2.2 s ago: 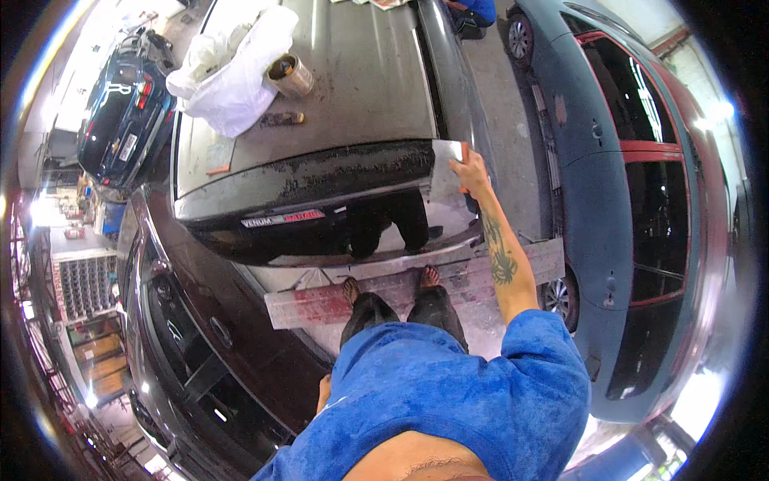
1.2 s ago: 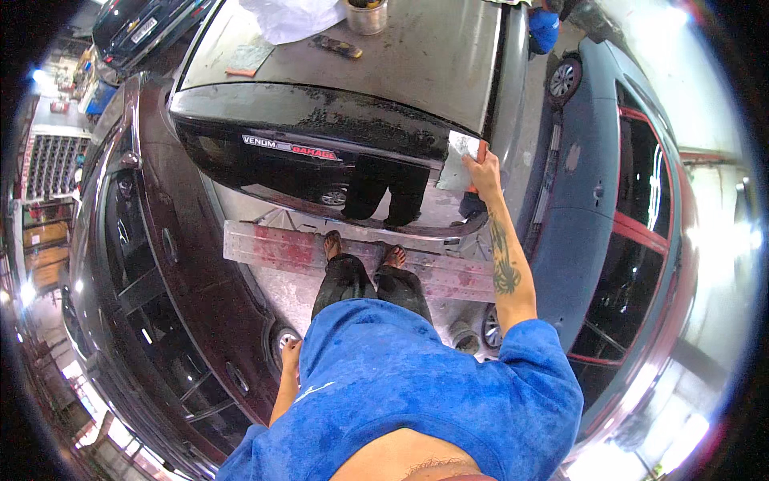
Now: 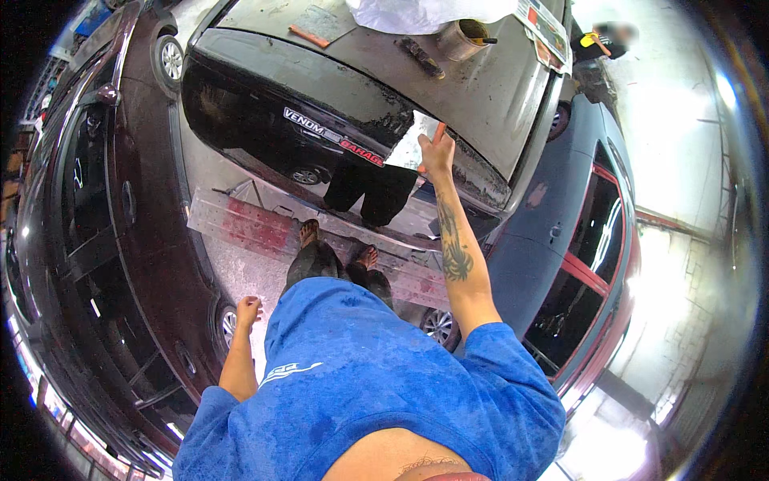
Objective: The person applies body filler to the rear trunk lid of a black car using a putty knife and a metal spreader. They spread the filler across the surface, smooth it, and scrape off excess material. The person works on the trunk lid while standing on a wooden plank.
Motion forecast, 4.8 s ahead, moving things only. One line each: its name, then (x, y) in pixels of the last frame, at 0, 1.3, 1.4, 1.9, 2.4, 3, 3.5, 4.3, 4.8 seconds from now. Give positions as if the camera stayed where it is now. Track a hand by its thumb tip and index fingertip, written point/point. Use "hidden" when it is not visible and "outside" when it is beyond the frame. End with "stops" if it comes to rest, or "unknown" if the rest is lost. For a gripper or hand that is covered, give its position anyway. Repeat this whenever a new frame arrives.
metal scraper with orange handle: (415, 142) (393, 138) (391, 133) (502, 209) (498, 209) (481, 196) (488, 195) (458, 172) (464, 168)
left hand: (259, 300)/(257, 298) (245, 280)/(245, 276) (249, 280)/(249, 277) (250, 273)/(250, 269) (280, 311)/(278, 309) (285, 316)/(281, 312) (285, 320)/(281, 317) (272, 306)/(269, 303) (265, 309)/(262, 306)
right hand: (422, 136)/(427, 143) (403, 132)/(405, 135) (399, 126)/(406, 128) (507, 208)/(508, 204) (500, 205)/(501, 201) (486, 196)/(486, 195) (490, 181)/(491, 185) (468, 168)/(469, 168) (462, 153)/(463, 156)

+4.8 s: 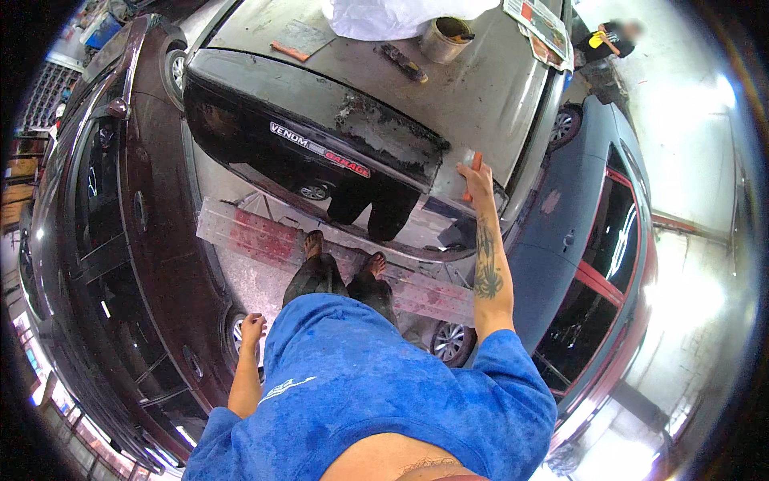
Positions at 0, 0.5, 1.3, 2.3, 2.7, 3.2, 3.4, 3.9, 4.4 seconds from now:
metal scraper with orange handle: (455, 176) (423, 152) (403, 132) (418, 157) (390, 135) (392, 132) (376, 119) (385, 124) (410, 124)
left hand: (263, 317)/(261, 314) (262, 316)/(260, 312) (256, 318)/(255, 315) (254, 311)/(255, 309) (251, 308)/(251, 305) (251, 317)/(250, 315) (251, 316)/(251, 313) (252, 315)/(252, 311) (263, 115)/(257, 119)
right hand: (453, 160)/(455, 163) (428, 145)/(432, 149) (407, 128)/(411, 129) (418, 142)/(424, 144) (398, 125)/(403, 127) (392, 118)/(396, 118) (384, 115)/(389, 115) (380, 110)/(383, 110) (408, 115)/(421, 127)

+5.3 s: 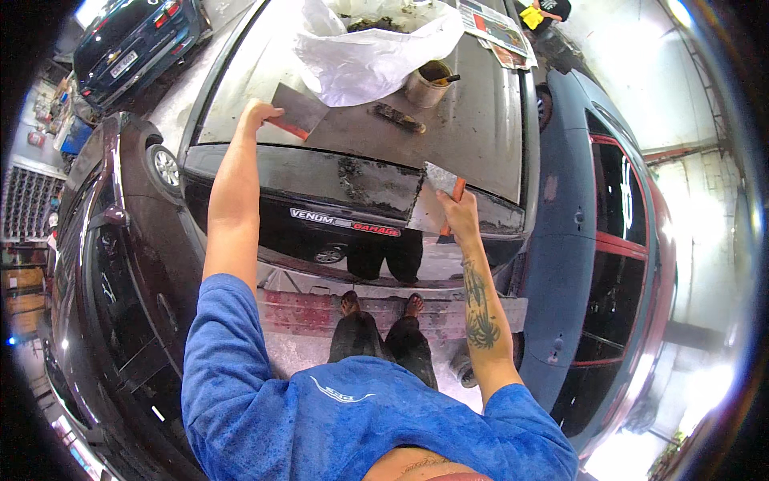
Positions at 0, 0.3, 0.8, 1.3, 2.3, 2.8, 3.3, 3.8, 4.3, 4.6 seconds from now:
metal scraper with orange handle: (435, 200) (429, 199) (461, 206) (491, 186) (480, 173) (497, 231) (474, 232) (448, 229) (414, 217) (406, 219)
metal scraper with orange handle: (297, 112) (289, 100) (400, 141) (478, 117) (396, 152) (316, 251) (330, 261) (323, 275) (311, 275) (302, 270)
left hand: (283, 112)/(270, 110) (282, 100)/(276, 106) (381, 149)/(371, 144) (465, 126)/(459, 123) (355, 150)/(354, 144) (297, 249)/(293, 237) (316, 256)/(311, 243) (311, 271)/(305, 258) (298, 271)/(293, 260) (291, 267)/(286, 256)
right hand: (440, 190)/(439, 195) (437, 188)/(440, 197) (473, 199)/(469, 195) (498, 182)/(493, 182) (485, 167)/(493, 175) (501, 224)/(505, 223) (477, 221)/(481, 223) (455, 218)/(458, 219) (422, 206)/(424, 203) (411, 205)/(413, 200)

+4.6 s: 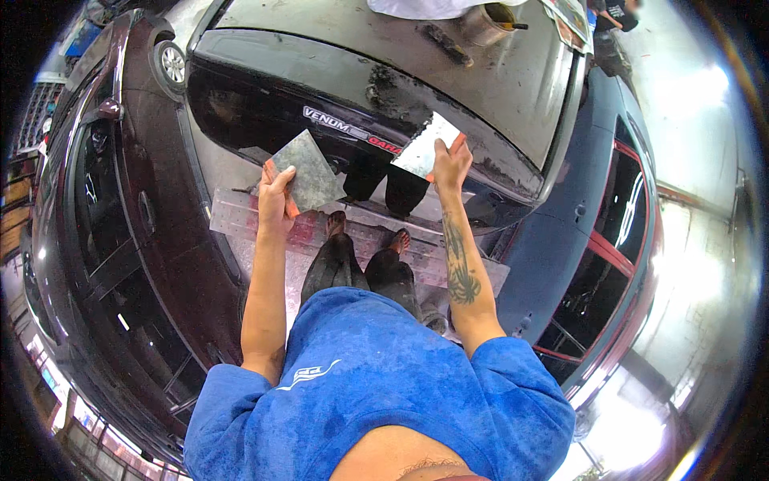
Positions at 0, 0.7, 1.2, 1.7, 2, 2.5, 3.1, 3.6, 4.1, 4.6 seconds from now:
metal scraper with orange handle: (428, 147) (385, 124) (374, 121) (332, 95) (329, 93) (414, 104) (441, 128) (389, 86) (377, 77) (408, 97)
metal scraper with orange handle: (304, 174) (279, 177) (269, 185) (258, 193) (257, 196) (264, 126) (322, 90) (344, 87) (347, 89) (368, 68)
left hand: (292, 168)/(288, 156) (265, 175)/(262, 164) (256, 182)/(251, 171) (242, 192)/(238, 181) (243, 195)/(237, 183) (252, 120)/(248, 108) (317, 68)/(313, 54) (333, 72)/(333, 61) (343, 79)/(338, 64) (351, 68)/(354, 55)
right hand: (437, 134)/(440, 130) (395, 119)/(401, 115) (383, 109)/(388, 108) (348, 91)/(356, 90) (341, 83)/(347, 82) (422, 94)/(426, 95) (447, 119)/(454, 122) (387, 74)/(400, 74) (384, 71)/(386, 60) (414, 118)/(409, 95)

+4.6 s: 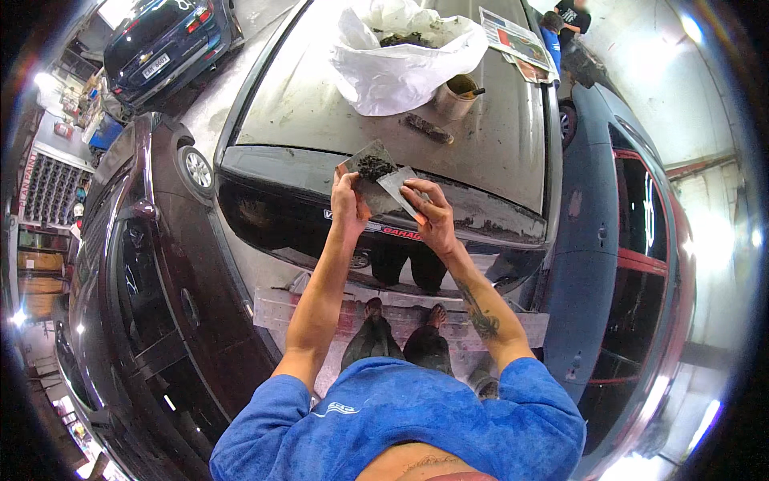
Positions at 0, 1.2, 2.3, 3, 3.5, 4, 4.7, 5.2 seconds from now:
metal scraper with orange handle: (402, 189) (463, 239) (490, 189) (522, 268) (509, 243) (508, 192) (450, 85) (436, 18)
metal scraper with orange handle: (368, 170) (443, 174) (406, 123) (378, 27) (385, 13) (378, 9) (408, 54) (367, 41)
left hand: (354, 173)/(354, 161) (415, 162)/(420, 150) (366, 111)/(388, 105) (379, 29)/(390, 22) (379, 16)/(384, 8) (373, 16)/(372, 19) (405, 75)/(405, 72) (357, 48)/(359, 43)
right hand: (412, 205)/(402, 187) (467, 203)/(453, 197) (500, 202)/(501, 199) (532, 278)/(532, 280) (523, 248)/(521, 264) (524, 188)/(523, 184) (462, 81)/(470, 80) (449, 14)/(458, 10)

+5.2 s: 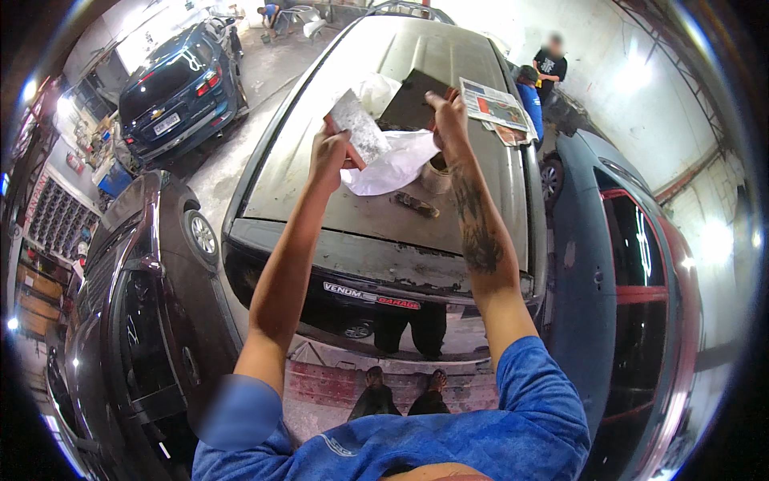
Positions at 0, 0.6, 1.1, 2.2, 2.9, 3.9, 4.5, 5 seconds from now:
metal scraper with orange handle: (416, 101) (431, 112) (523, 301) (497, 292) (522, 305) (525, 302) (507, 299) (500, 300)
metal scraper with orange handle: (357, 129) (321, 250) (345, 308) (417, 279) (399, 288) (394, 292) (403, 292) (405, 291)
left hand: (349, 136)/(351, 130) (303, 255)/(305, 251) (331, 305)/(332, 296) (410, 269)/(404, 254) (392, 278)/(389, 264) (387, 286)/(381, 270) (397, 284)/(391, 269) (398, 283)/(394, 272)
right hand: (426, 97)/(434, 91) (436, 96)/(452, 80) (530, 296)/(534, 291) (502, 286)/(506, 280) (526, 301)/(531, 298) (532, 300)/(533, 292) (514, 296)/(517, 287) (509, 299)/(514, 289)

